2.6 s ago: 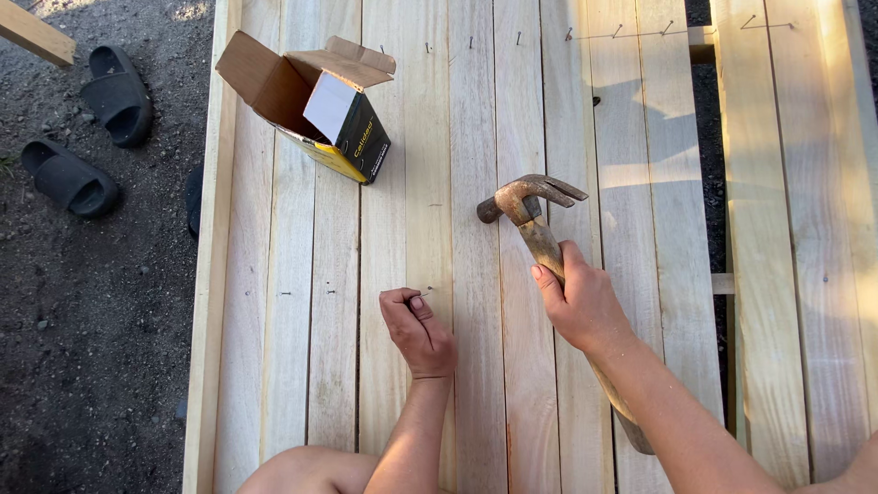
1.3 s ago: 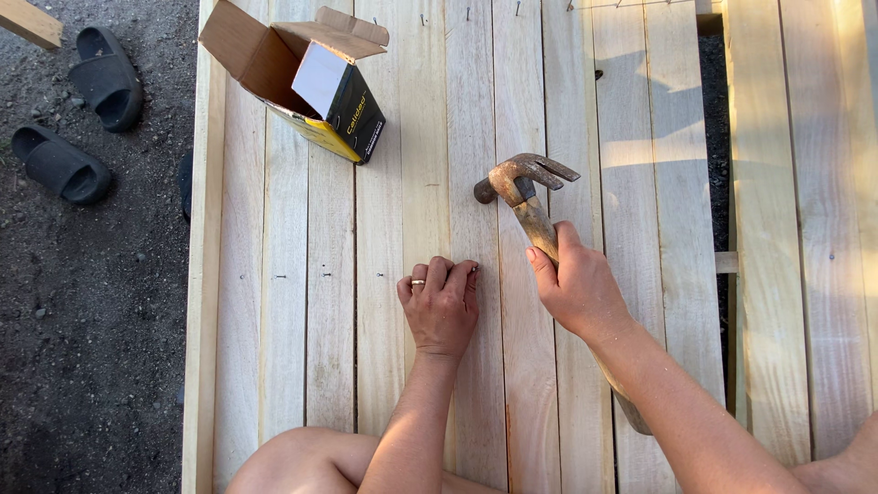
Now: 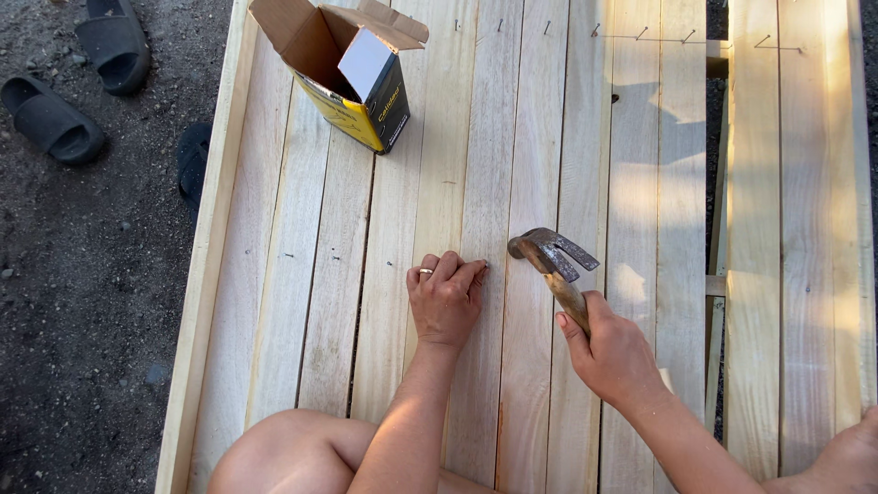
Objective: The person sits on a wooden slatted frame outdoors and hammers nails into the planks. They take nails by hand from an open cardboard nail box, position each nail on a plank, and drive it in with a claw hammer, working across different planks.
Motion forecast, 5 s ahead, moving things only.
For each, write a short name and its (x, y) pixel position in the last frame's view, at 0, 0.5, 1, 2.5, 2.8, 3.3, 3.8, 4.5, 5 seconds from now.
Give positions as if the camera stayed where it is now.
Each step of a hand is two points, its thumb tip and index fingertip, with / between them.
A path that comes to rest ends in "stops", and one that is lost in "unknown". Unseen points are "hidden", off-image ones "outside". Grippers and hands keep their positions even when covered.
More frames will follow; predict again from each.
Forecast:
claw hammer with wooden handle: (568, 296) (562, 292) (553, 317) (575, 254) (586, 265) (576, 264) (578, 263) (585, 262) (586, 264)
open cardboard nail box: (351, 80) (351, 80) (351, 80) (464, 136) (472, 149) (447, 150) (422, 141) (437, 142) (437, 142)
left hand: (481, 272)/(481, 267) (462, 283)/(433, 249) (458, 285)/(412, 256) (420, 178)/(446, 167) (446, 150)/(461, 142) (442, 144)/(444, 132) (423, 143)/(423, 135) (499, 264)/(495, 251) (507, 265)/(506, 261)
right hand: (560, 317)/(581, 314) (557, 312)/(578, 308) (547, 336)/(564, 321) (560, 261)/(580, 275) (570, 271)/(589, 275) (562, 271)/(582, 284) (563, 268)/(585, 273) (571, 268)/(592, 269) (571, 270)/(594, 273)

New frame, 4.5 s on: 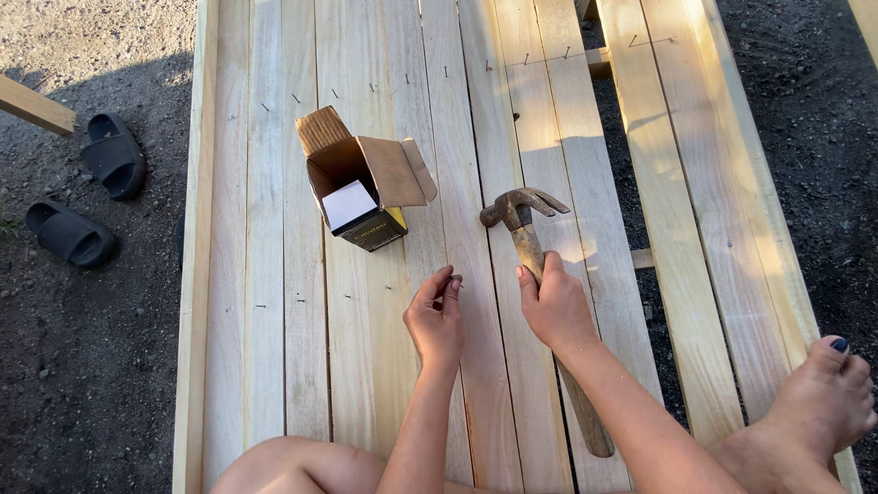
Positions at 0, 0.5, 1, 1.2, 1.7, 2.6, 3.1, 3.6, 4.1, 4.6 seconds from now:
claw hammer with wooden handle: (534, 261) (533, 262) (531, 263) (538, 292) (545, 296) (528, 308) (519, 257) (533, 249) (529, 248) (523, 246)
small steel nail: (454, 277) (466, 273) (470, 276) stops
left hand: (455, 278)/(450, 268) (463, 278)/(462, 274) (470, 281)/(454, 269) (470, 280)/(456, 267) (471, 280)/(454, 267) (477, 312)/(451, 295) (475, 311)/(452, 298) (359, 190)/(369, 176) (367, 192)/(370, 186) (362, 158)/(356, 169)
right hand: (520, 268)/(543, 266) (519, 270)/(544, 269) (518, 276)/(542, 275) (529, 306)/(545, 299) (537, 311)/(559, 307) (521, 326)/(543, 312) (508, 271)/(529, 270) (520, 259)/(545, 256) (517, 258)/(543, 255) (512, 256)/(537, 259)

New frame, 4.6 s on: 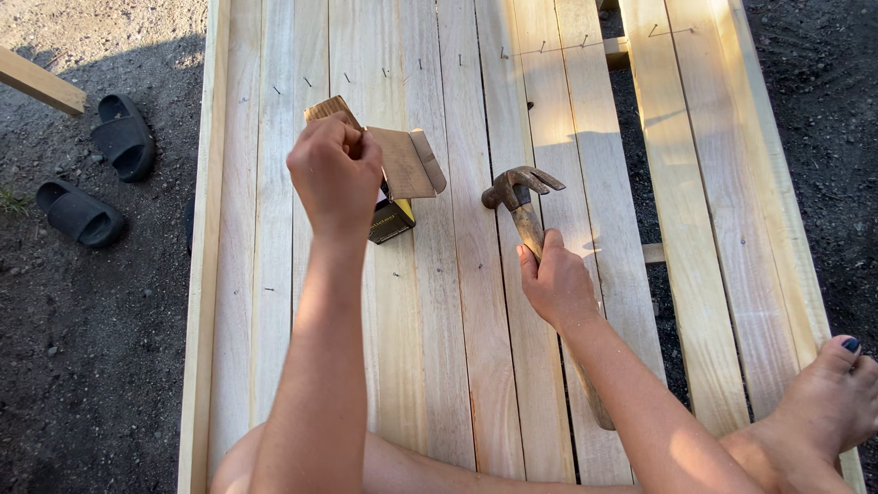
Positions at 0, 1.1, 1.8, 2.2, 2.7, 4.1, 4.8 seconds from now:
claw hammer with wooden handle: (532, 237) (569, 254) (571, 250) (571, 252) (583, 267) (595, 303) (602, 252)
small steel nail: hidden (501, 265) (517, 267) (523, 264) stops
left hand: (374, 143)/(368, 155) (497, 270)/(492, 265) (506, 270)/(507, 268) (513, 267)/(512, 264) (519, 269)/(517, 266) (515, 301)/(493, 288) (504, 289)/(494, 280)
right hand: (520, 248)/(546, 251) (559, 267)/(582, 265) (561, 262)/(585, 264) (562, 265)/(585, 266) (577, 284)/(598, 290) (582, 315)/(605, 314) (586, 266)/(606, 273)

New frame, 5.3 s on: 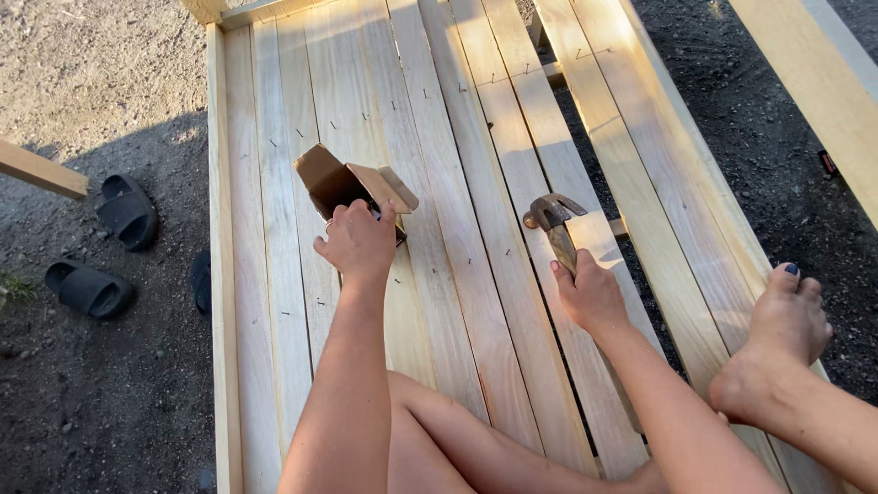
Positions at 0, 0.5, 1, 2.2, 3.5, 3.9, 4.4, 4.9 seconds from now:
claw hammer with wooden handle: (567, 254) (561, 251) (563, 254) (566, 258) (609, 257) (606, 256) (615, 250) (613, 274)
open cardboard nail box: (357, 200) (483, 176) (469, 193) (459, 157) stops
small steel nail: hidden hidden hidden (482, 116) (543, 243) stops
left hand: (387, 208)/(362, 211) (478, 199)/(474, 200) (458, 190)/(463, 181) (470, 122)/(463, 127) (534, 249)/(531, 249) (536, 250)/(533, 249) (543, 254)/(540, 251) (542, 255)/(537, 254)
right hand: (553, 263)/(575, 270) (551, 261)/(573, 270) (553, 264)/(572, 277) (554, 266)/(571, 278) (594, 262)/(608, 269) (593, 263)/(608, 276) (600, 260)/(611, 273) (603, 282)/(629, 288)

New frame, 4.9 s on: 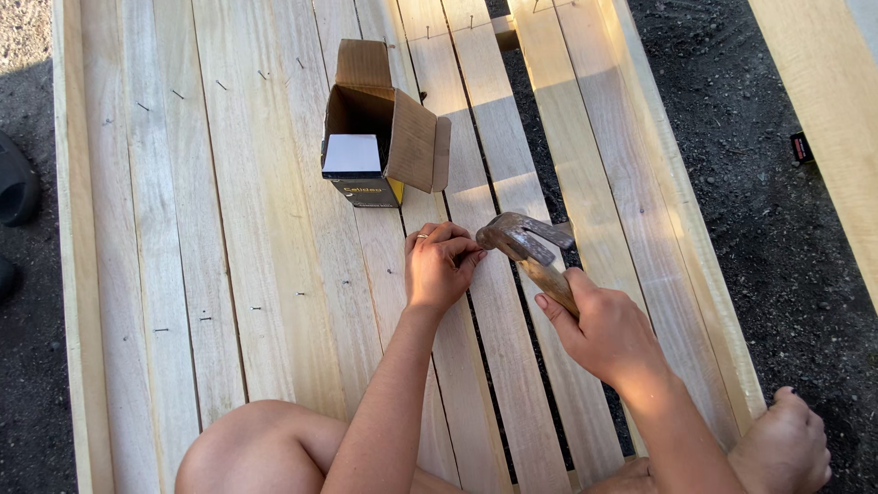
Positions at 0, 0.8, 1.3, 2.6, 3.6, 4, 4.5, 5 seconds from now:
claw hammer with wooden handle: (553, 284) (567, 251) (588, 256) (540, 224) (589, 227) stops
small steel nail: hidden hidden hidden hidden (528, 218) (535, 228) (537, 233) (536, 239)
left hand: (482, 252)/(477, 250) (449, 241)/(467, 225) (447, 251)/(470, 226) (356, 129)/(361, 120) (514, 224)/(514, 220) (516, 232)/(518, 229) (518, 233)/(521, 232) (519, 242)/(519, 205)
right hand: (541, 294)/(570, 301) (555, 266)/(582, 278) (562, 281)/(579, 281) (525, 236)/(550, 249) (572, 235)/(591, 245) (568, 238)/(585, 251) (570, 238)/(587, 249) (570, 238)/(585, 244)

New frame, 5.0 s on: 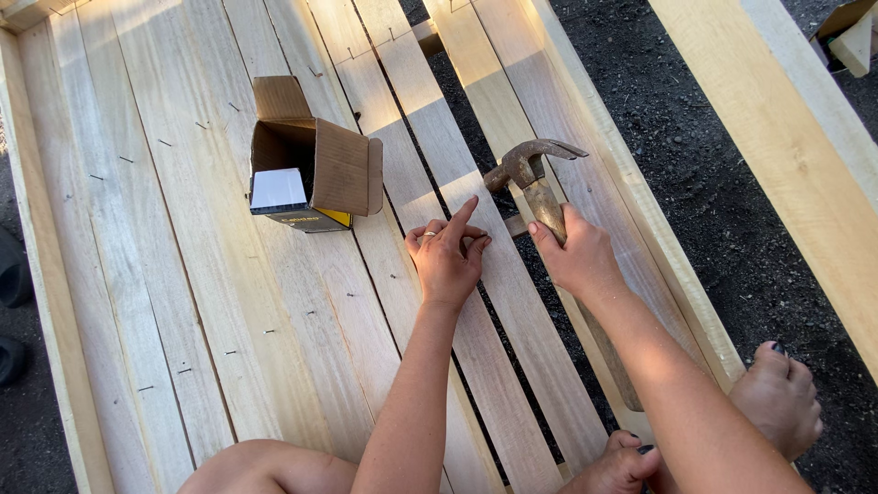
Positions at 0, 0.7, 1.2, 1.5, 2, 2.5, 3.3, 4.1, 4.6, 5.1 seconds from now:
claw hammer with wooden handle: (549, 215) (556, 240) (561, 237) (564, 214) (573, 237) (532, 215) (583, 213) (623, 241) stops
left hand: (484, 239)/(477, 203) (488, 240)/(450, 190) (486, 243)/(451, 195) (445, 244)/(428, 207) (443, 246)/(426, 205) (283, 157)/(296, 145) (265, 146)/(255, 140) (534, 209)/(532, 201) stops
right hand: (533, 227)/(551, 229) (531, 249)/(571, 251) (540, 246)/(573, 247) (538, 238)/(572, 218) (538, 259)/(567, 251) (502, 231)/(521, 239) (547, 215)/(561, 228) (591, 240)/(599, 245) stops

